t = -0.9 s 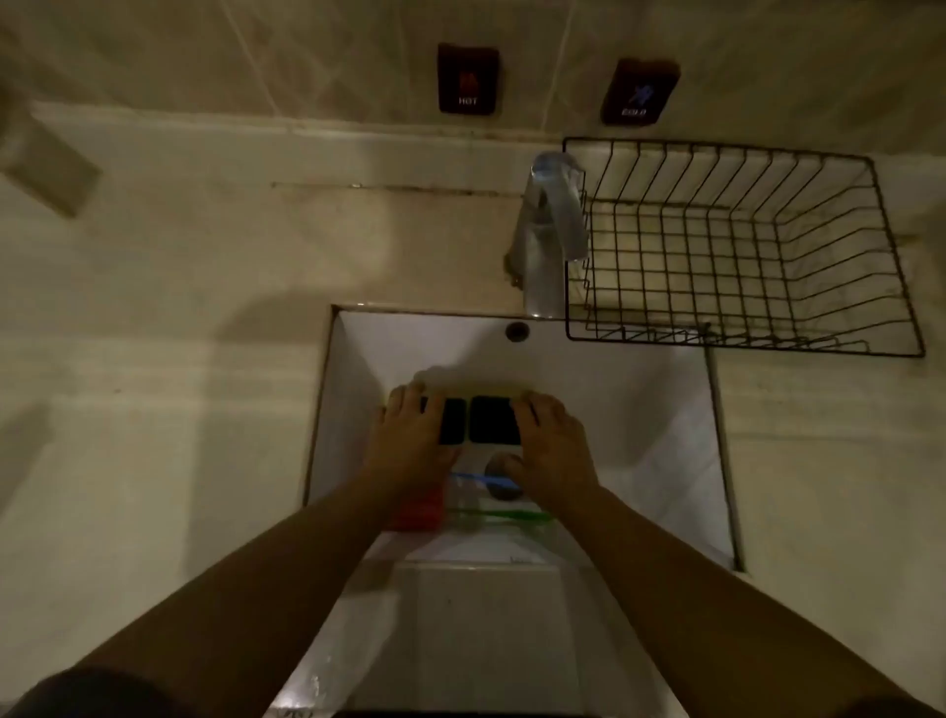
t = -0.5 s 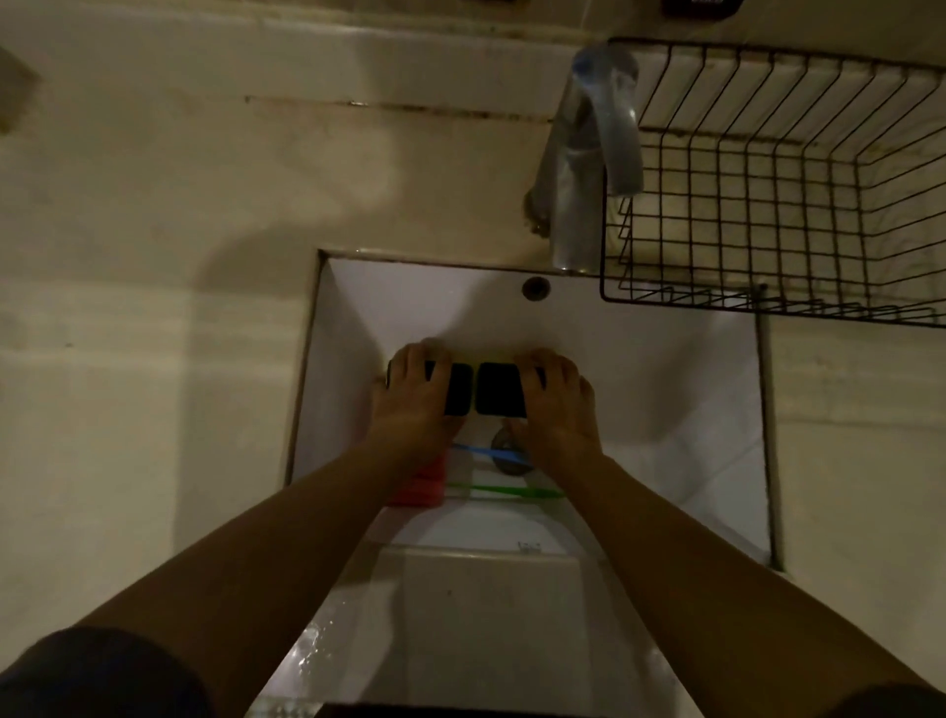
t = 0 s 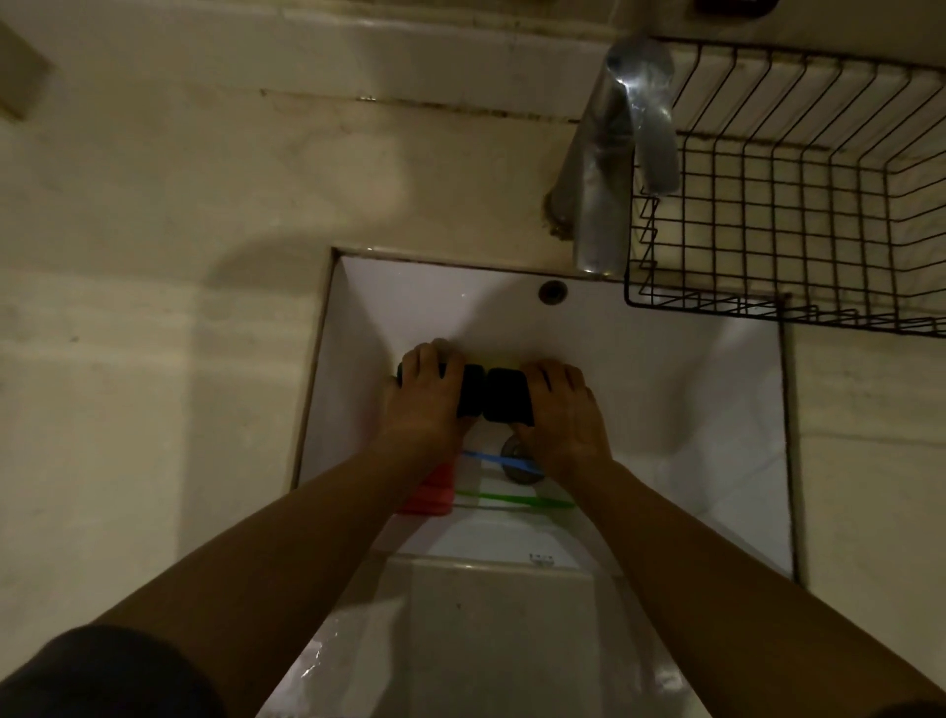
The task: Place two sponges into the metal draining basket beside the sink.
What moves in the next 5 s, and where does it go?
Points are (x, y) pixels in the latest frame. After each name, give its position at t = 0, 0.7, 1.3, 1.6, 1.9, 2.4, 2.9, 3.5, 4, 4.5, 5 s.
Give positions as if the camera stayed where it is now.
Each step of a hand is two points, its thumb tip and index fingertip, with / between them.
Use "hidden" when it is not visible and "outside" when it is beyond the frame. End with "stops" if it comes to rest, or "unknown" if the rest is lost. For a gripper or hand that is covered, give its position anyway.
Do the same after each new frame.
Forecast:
green and yellow sponge: (442, 389) (489, 376) (567, 357) (715, 324) (819, 251) (744, 181) (707, 172) stops
green and yellow sponge: (522, 395) (605, 392) (725, 368) (865, 324) (933, 247) (853, 181) (797, 177) (809, 167) (803, 171) (817, 174) (817, 174)
left hand: (473, 412)/(455, 353) (511, 422)/(496, 337) (583, 411)/(577, 304) (740, 379)/(726, 263) (839, 297)/(831, 186) (750, 218)/(747, 133) (729, 198)/(714, 138) (699, 195)/(708, 129) (715, 196)/(713, 116) (787, 203)/(787, 123) (710, 401)/(706, 332)
right hand: (513, 424)/(529, 373) (588, 432)/(621, 347) (702, 416)/(748, 307) (849, 369)/(906, 253) (914, 288)/outside (832, 218)/(871, 134) (787, 214)/(814, 154) (815, 188)/(822, 153) (798, 198)/(819, 144) (843, 220)/(867, 152) (758, 402)/(788, 320)

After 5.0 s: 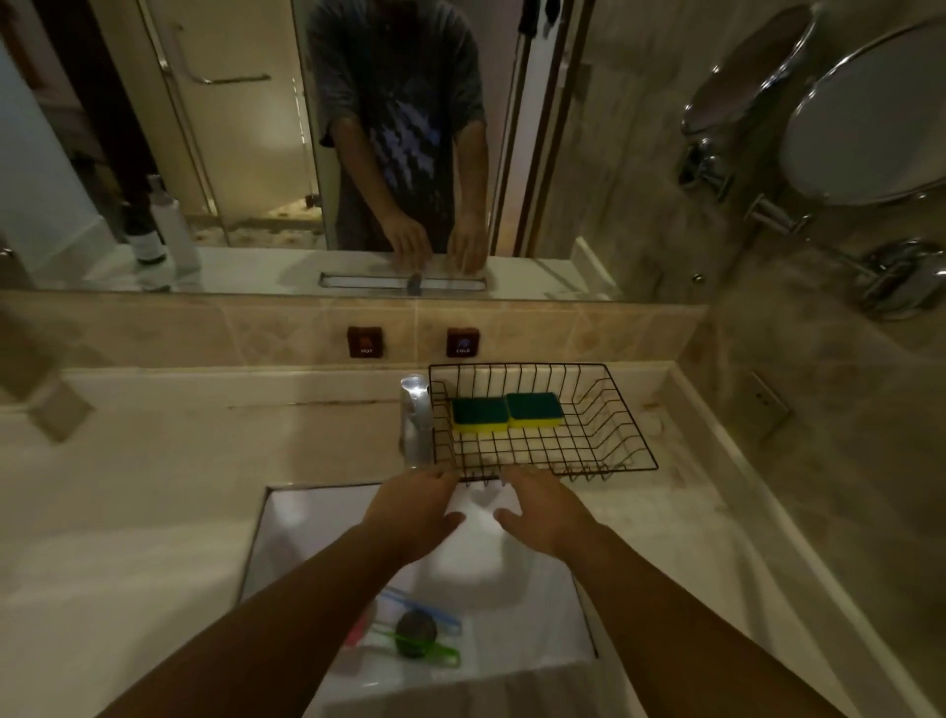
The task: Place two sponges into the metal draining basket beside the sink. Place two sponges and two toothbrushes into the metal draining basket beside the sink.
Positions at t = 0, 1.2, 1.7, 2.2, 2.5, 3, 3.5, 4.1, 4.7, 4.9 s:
blue-handled brush with red sponge head: (402, 600) (402, 600) (402, 600) (402, 600) (395, 597) (402, 584) (444, 562) (502, 506) (527, 457) (526, 429)
green-handled brush with red sponge head: (393, 637) (393, 637) (393, 637) (393, 637) (383, 629) (382, 633) (427, 608) (494, 541) (546, 474) (544, 446)
left hand: (466, 509)/(461, 480) (398, 635)/(388, 596) (359, 622)/(357, 607) (350, 635)/(354, 599) (353, 641)/(356, 599) (356, 628)/(351, 604) (400, 608)/(394, 582) (476, 536)/(478, 507) (529, 474)/(515, 444) (528, 444)/(511, 421)
right hand: (493, 508)/(500, 469) (467, 630)/(471, 617) (434, 613)/(439, 612) (414, 611)/(419, 602) (421, 608)/(421, 605) (431, 598)/(431, 598) (468, 574)/(473, 575) (530, 519)/(537, 515) (558, 459)/(560, 457) (557, 430)/(560, 427)

